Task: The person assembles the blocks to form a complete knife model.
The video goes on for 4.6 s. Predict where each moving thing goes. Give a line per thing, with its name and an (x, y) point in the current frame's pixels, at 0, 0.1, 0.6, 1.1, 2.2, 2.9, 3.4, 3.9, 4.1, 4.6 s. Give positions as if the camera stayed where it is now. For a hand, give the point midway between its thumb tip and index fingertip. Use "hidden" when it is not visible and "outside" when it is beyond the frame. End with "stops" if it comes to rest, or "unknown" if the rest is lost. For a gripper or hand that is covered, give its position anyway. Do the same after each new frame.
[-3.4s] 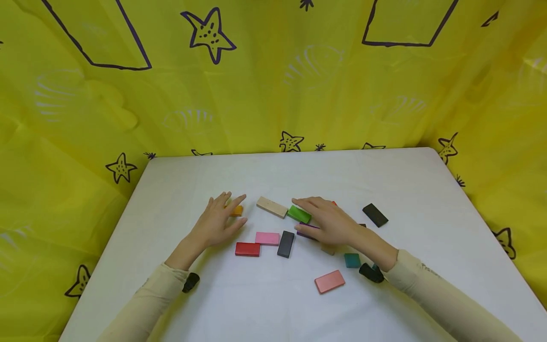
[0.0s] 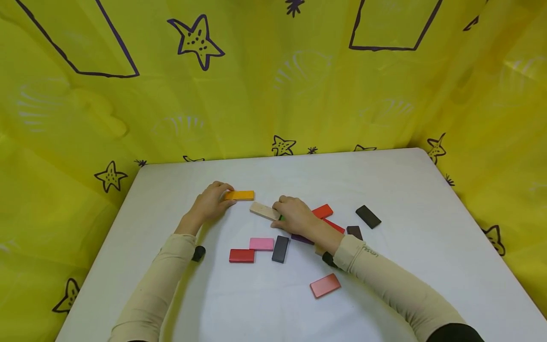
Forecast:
long natural wood block: (265, 211) (265, 211) (265, 212) (266, 213) (271, 194) stops
right hand: (277, 220) (276, 219) (277, 220) (280, 216) (284, 195) (281, 196) (281, 195) (281, 194) (285, 193) (292, 201)

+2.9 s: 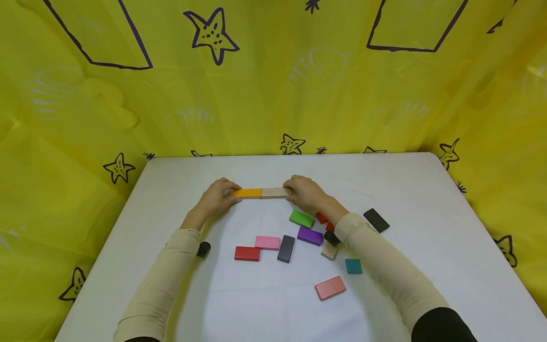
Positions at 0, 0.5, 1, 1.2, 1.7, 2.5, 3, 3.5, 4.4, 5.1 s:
light green block: (302, 219) (302, 219) (302, 219) (302, 219) (302, 219) (302, 219) (302, 218) (301, 219) (304, 204) (305, 194)
right hand: (289, 195) (289, 194) (289, 194) (293, 193) (300, 201) (308, 218) (310, 218) (310, 219) (313, 205) (313, 196)

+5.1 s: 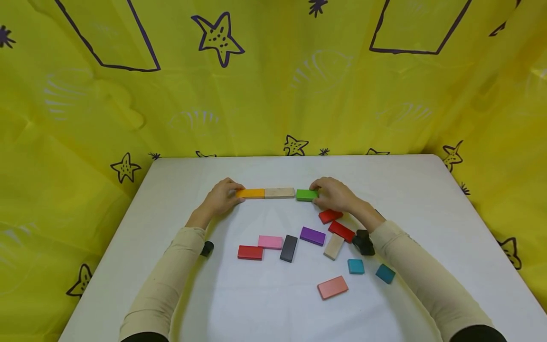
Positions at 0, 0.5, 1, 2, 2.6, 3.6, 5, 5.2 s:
red block: (331, 216) (331, 216) (331, 216) (331, 216) (331, 216) (331, 216) (331, 199) (329, 196)
right hand: (316, 196) (315, 194) (313, 192) (322, 190) (332, 202) (340, 214) (339, 198) (339, 195)

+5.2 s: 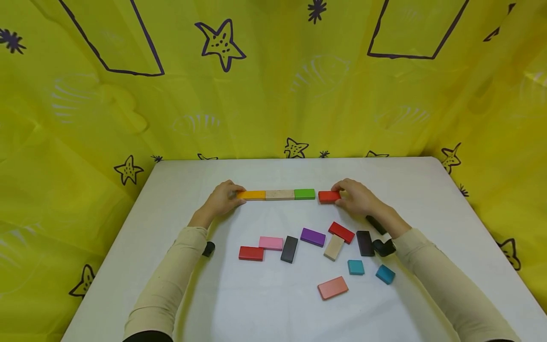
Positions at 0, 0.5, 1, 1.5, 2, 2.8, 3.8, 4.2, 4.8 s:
right hand: (339, 196) (335, 194) (334, 193) (333, 193) (333, 194) (340, 202) (356, 210) (370, 210) (385, 223)

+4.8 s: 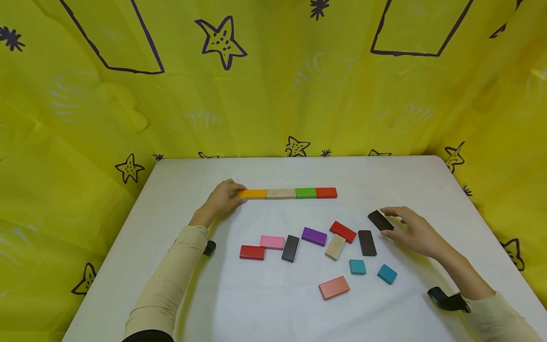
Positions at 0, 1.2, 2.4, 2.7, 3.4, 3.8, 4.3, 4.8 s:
black block: (380, 221) (378, 221) (362, 206) (357, 202) (351, 195) (349, 192) stops
right hand: (387, 223) (389, 227) (372, 211) (368, 206) (360, 195) (357, 193) stops

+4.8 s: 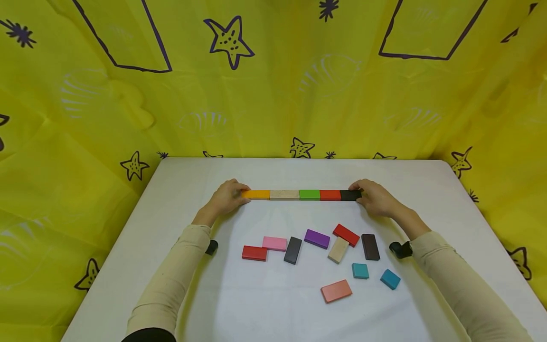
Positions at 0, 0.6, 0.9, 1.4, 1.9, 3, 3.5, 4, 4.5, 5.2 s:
purple block: (317, 238) (317, 238) (317, 238) (317, 238) (317, 238) (317, 238) (317, 235) (312, 222) (307, 211) (303, 208)
right hand: (359, 195) (359, 193) (352, 198) (335, 210) (325, 226) (326, 244) (326, 238) (320, 225) (315, 214) (310, 209)

